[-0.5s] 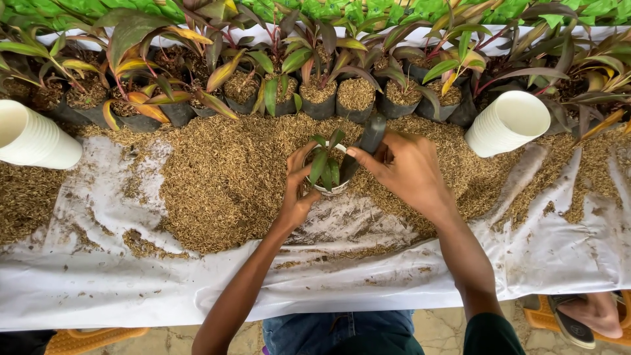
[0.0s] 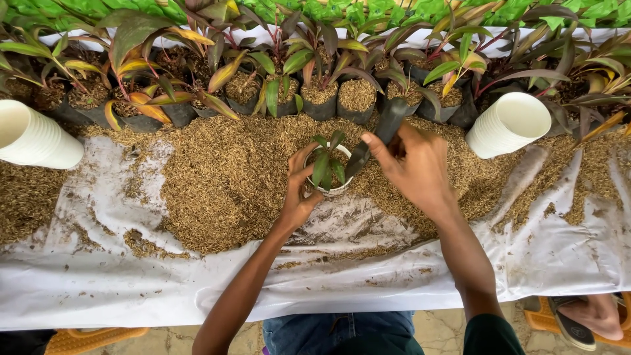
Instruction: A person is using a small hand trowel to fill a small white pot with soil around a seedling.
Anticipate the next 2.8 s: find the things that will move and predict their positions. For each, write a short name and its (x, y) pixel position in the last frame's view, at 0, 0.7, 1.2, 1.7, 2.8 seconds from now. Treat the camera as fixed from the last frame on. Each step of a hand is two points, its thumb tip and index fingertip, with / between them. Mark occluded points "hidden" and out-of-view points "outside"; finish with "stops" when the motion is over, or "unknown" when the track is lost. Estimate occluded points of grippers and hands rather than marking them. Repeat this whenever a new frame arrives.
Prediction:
left hand: (322, 196)/(331, 157) (338, 192)/(332, 153) (334, 195)/(331, 152) (328, 193)/(328, 150) (327, 195)/(328, 150)

